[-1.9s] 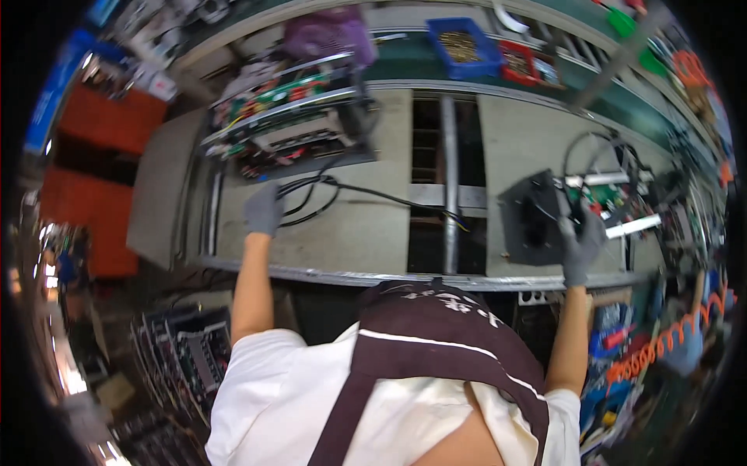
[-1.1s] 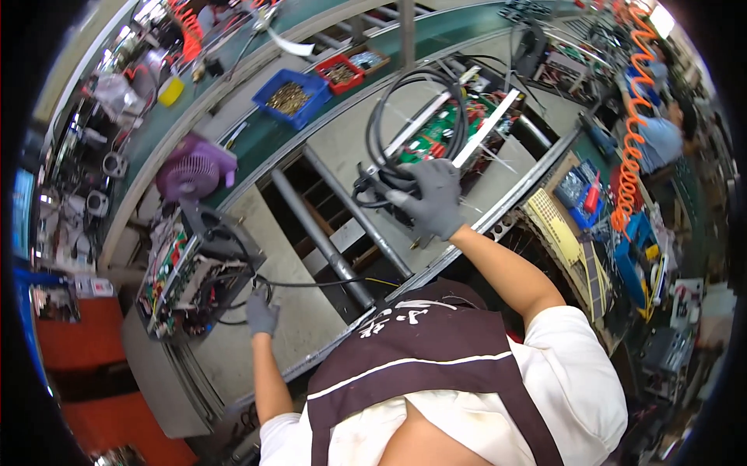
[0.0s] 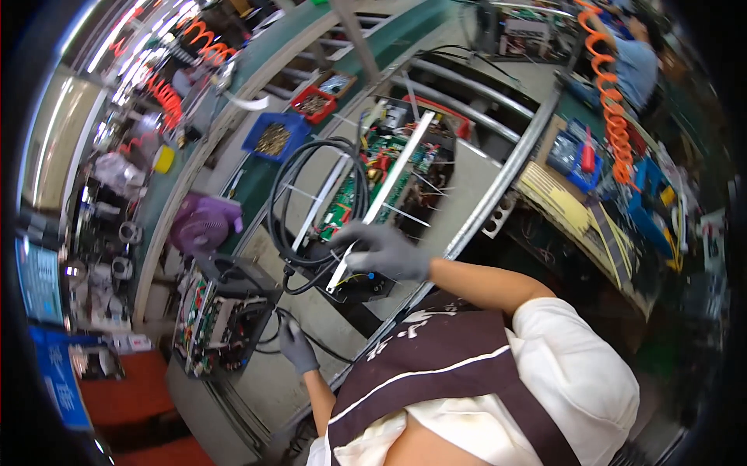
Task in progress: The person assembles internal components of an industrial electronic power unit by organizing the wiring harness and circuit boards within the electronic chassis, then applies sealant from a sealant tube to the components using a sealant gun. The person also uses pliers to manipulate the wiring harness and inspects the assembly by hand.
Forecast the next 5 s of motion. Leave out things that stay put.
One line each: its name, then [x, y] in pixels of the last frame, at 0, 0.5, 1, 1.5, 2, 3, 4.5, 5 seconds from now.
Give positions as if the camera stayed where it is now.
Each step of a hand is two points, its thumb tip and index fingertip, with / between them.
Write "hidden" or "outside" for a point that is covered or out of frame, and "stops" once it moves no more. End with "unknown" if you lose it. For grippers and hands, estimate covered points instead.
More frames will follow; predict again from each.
open power unit chassis with green circuit board: [376, 198] [382, 192] [385, 201] [385, 191] [394, 185] [381, 217] [374, 203] [377, 206]
coiled black power cable: [317, 204] [307, 207] [277, 178] hidden hidden hidden hidden hidden
red plastic stool: hidden hidden [549, 322] [529, 307] [513, 313] hidden [553, 290] hidden
left hand: [295, 324]/[288, 320] [354, 264]/[333, 231] [276, 229]/[271, 216] [373, 212]/[349, 185] [392, 205]/[367, 200] [376, 200]/[356, 206] [364, 189]/[338, 196] [371, 194]/[350, 197]
right hand: [350, 261]/[336, 242] [503, 181]/[498, 174] [539, 256]/[537, 255] [519, 310]/[519, 307] [482, 308]/[483, 308] [515, 295]/[513, 288] [587, 273]/[591, 268] [638, 273]/[643, 271]

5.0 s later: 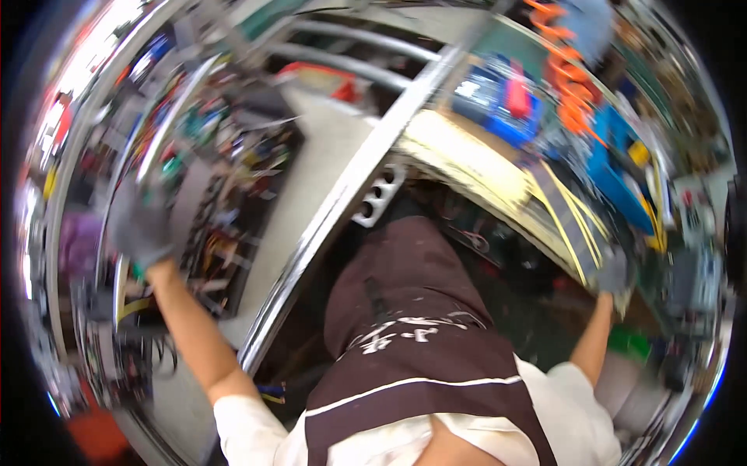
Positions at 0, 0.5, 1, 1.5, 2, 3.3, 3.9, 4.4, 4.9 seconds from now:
open power unit chassis with green circuit board: [198, 192] [190, 206] stops
black cutting pliers: [614, 250] [425, 189] [325, 179] [300, 163] [293, 164] [288, 131] [275, 125] [278, 119] [294, 170]
bunch of white cable tie offcuts: hidden hidden hidden hidden hidden hidden [285, 147] [288, 149] [305, 206]
left hand: [156, 170]/[138, 178] [274, 224]/[241, 202] [312, 211]/[336, 225] [290, 161]/[296, 160] [293, 170]/[304, 165] [261, 141]/[266, 140] [255, 144]/[263, 141] [260, 146]/[268, 145] [279, 202]/[292, 197]
right hand: [609, 252]/[616, 248] [470, 193]/[463, 180] [335, 172]/[331, 167] [323, 164]/[300, 138] [316, 170]/[299, 147] [306, 147]/[295, 117] [289, 134]/[279, 106] [296, 129]/[278, 109] [315, 164]/[290, 146]

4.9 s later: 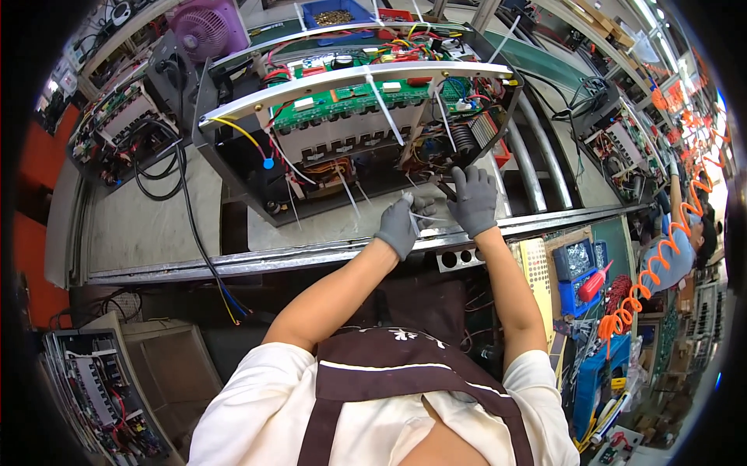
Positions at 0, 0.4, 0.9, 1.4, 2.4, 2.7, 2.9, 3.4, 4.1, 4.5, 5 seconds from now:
black cutting pliers: [448, 190] [436, 177] [407, 193] [385, 190] [370, 182] [363, 171] [365, 172] [330, 196] [338, 196] [396, 133] [419, 123]
bunch of white cable tie offcuts: [420, 216] [423, 203] [367, 217] [355, 219] [336, 207] [352, 196] [348, 198] [303, 218] [306, 211] [353, 156] [387, 133]
left hand: [406, 192]/[419, 200] [408, 181]/[425, 180] [370, 212]/[376, 211] [343, 207]/[354, 204] [335, 194]/[342, 196] [342, 183]/[352, 185] [343, 183]/[351, 187] [288, 201]/[306, 203] [299, 196]/[311, 201] [349, 136]/[374, 142] [393, 115]/[407, 123]
right hand: [454, 198]/[456, 170] [447, 186]/[443, 169] [423, 197]/[418, 178] [402, 186]/[396, 173] [382, 198]/[384, 163] [379, 183]/[378, 158] [379, 186]/[378, 161] [342, 203]/[340, 166] [349, 200]/[348, 173] [379, 143]/[409, 119] [398, 143]/[413, 125]

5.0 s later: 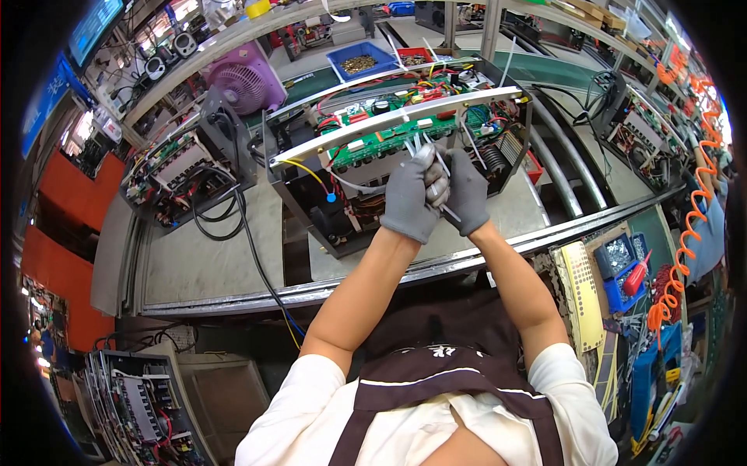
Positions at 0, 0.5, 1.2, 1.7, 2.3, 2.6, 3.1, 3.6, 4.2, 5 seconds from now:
black cutting pliers: [453, 151] [476, 152] [486, 146] [424, 184] [378, 176] [372, 174] [452, 214] [539, 293] [617, 405] hidden
bunch of white cable tie offcuts: [427, 163] [458, 166] [468, 142] [390, 221] [350, 209] [351, 208] [366, 312] hidden hidden hidden
left hand: [430, 146]/[442, 152] [456, 156]/[461, 154] [475, 127]/[481, 142] [387, 199]/[408, 194] [344, 190]/[355, 191] [345, 190]/[357, 190] [358, 297]/[367, 312] [326, 309]/[328, 312] [412, 257]/[408, 259] [355, 265]/[349, 266]
right hand: [438, 171]/[448, 154] [471, 162]/[482, 148] [469, 160]/[481, 144] [423, 200]/[435, 173] [390, 182]/[382, 163] [382, 183]/[376, 168] [443, 234]/[450, 216] [528, 300]/[543, 284] [611, 403]/[625, 402] [648, 427]/[662, 434]

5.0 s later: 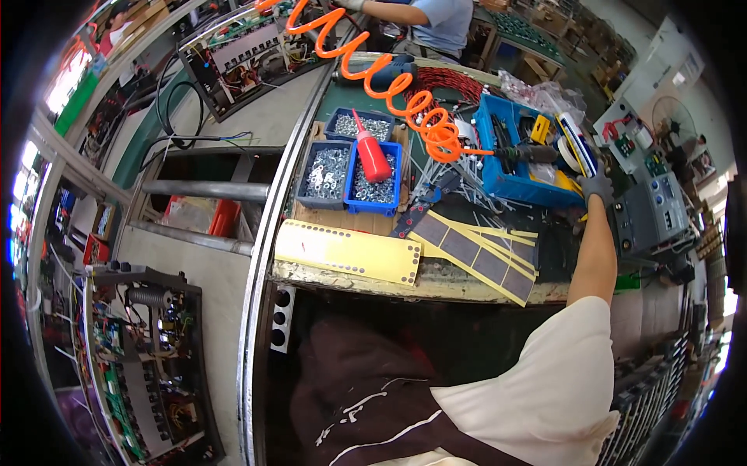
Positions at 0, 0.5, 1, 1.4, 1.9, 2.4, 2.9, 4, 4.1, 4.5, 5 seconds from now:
yellow sealant gun with sealant tube: [579, 151] [584, 168] [618, 231] [376, 319] outside [222, 455] [213, 448] [211, 458] [213, 462] outside [225, 449]
left hand: [247, 422]/[249, 423] [302, 456]/[301, 455] [297, 436]/[293, 431] [276, 403]/[249, 364] [197, 438]/[192, 421] [199, 443]/[195, 429] [187, 444]/[189, 427] [189, 436]/[195, 422] [189, 433]/[194, 422] [188, 428]/[190, 419] [180, 459]/[175, 430]
right hand: [581, 176]/[602, 160] [591, 188]/[604, 169] [608, 244]/[627, 229] [460, 290]/[473, 255] [328, 403]/[326, 400] [318, 389]/[305, 378] [306, 409]/[298, 406] [324, 402]/[300, 407] [324, 401]/[311, 407] [315, 385]/[320, 398] [315, 387]/[319, 399]

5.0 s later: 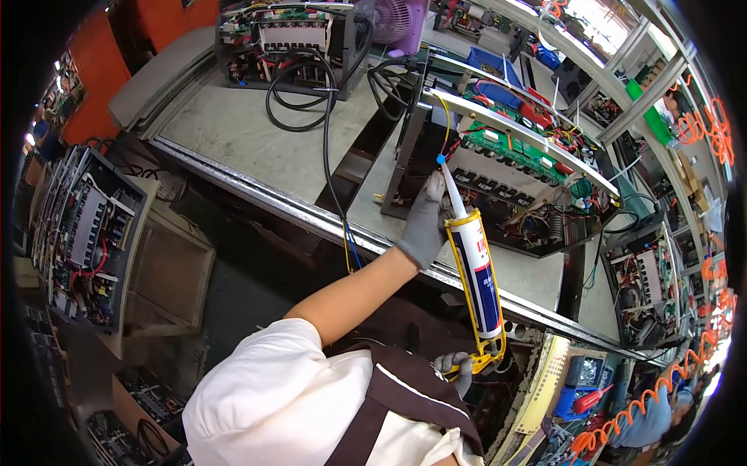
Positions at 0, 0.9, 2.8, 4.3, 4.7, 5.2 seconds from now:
yellow sealant gun with sealant tube: [477, 280] [476, 276] [477, 275] [491, 287] [540, 357] [578, 326]
left hand: [432, 175]/[454, 185] [426, 151]/[451, 182] [466, 200]/[469, 207] [476, 210]/[489, 221] [562, 326]/[564, 328] [604, 260]/[603, 301]

